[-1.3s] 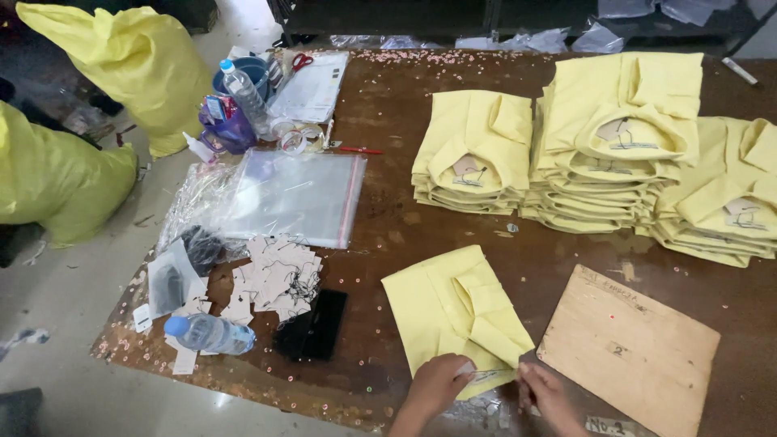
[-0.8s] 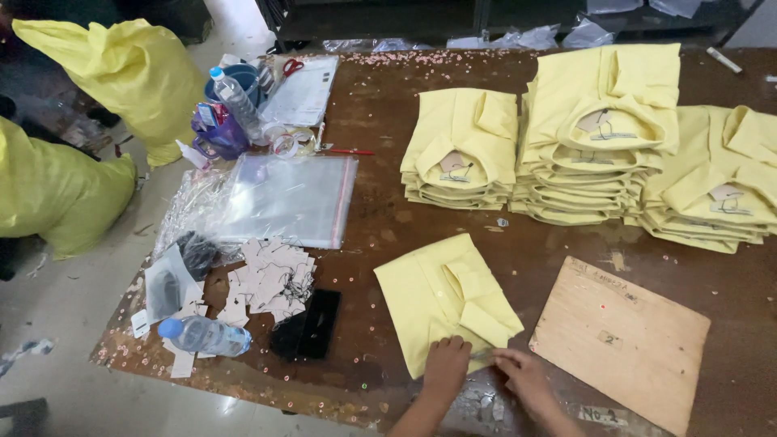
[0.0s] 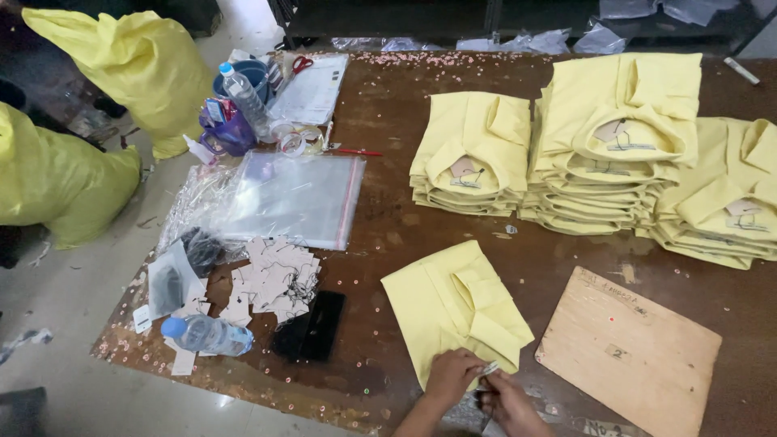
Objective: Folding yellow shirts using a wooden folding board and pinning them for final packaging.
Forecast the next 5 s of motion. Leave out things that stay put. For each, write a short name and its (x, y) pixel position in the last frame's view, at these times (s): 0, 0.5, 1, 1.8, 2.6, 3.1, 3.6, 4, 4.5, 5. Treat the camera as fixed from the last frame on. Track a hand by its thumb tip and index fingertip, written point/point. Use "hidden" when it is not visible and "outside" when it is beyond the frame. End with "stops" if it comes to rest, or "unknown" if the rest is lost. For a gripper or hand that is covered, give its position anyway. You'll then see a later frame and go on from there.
pale pink hang tag with black string: (493, 429) (495, 430) hidden hidden hidden hidden hidden (486, 405) (481, 403) (473, 352)
left hand: (480, 368)/(488, 367) (469, 343)/(472, 347) (472, 350)/(467, 333) (484, 373)/(492, 356) (485, 371)/(491, 353) (485, 370)/(495, 356) (488, 369)/(490, 353) (490, 371)/(490, 361) (461, 369)/(461, 348) (470, 368)/(471, 346)
right hand: (486, 376)/(486, 377) (498, 413)/(498, 408) (510, 408)/(502, 392) (491, 377)/(488, 375) (490, 376)/(488, 376) (490, 377)/(488, 378) (490, 374)/(486, 372) (493, 375)/(491, 376) (488, 393)/(477, 377) (477, 363)/(473, 346)

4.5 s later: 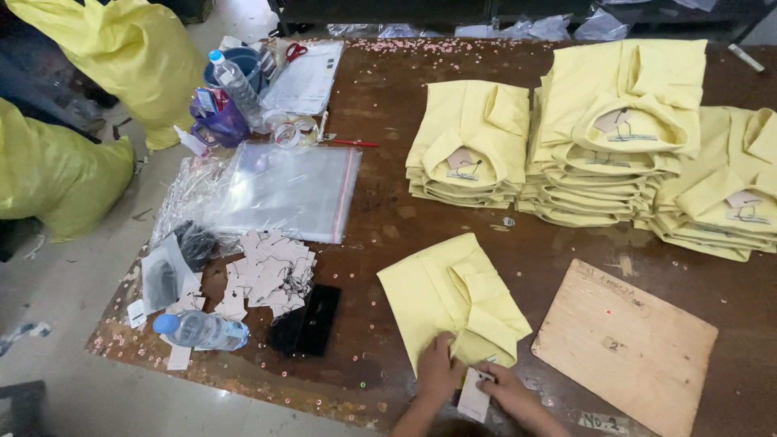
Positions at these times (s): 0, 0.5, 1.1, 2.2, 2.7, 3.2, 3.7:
folded yellow shirt: (453, 305) (452, 302) (450, 280) (459, 340) (477, 349) (691, 121) (642, 78)
pale pink hang tag with black string: (475, 395) (467, 344) (459, 311) (463, 372) (481, 401) (663, 176) (635, 108)
left hand: (455, 361)/(455, 340) (464, 360)/(465, 339) (435, 366)/(454, 333) (422, 368)/(392, 354) (450, 387)/(432, 364) (635, 145)/(601, 119) (597, 88)/(572, 91)
right hand: (482, 384)/(471, 369) (470, 355)/(467, 338) (489, 334)/(490, 303) (506, 341)/(521, 338) (527, 367)/(527, 358) outside/(771, 102) (693, 92)/(693, 88)

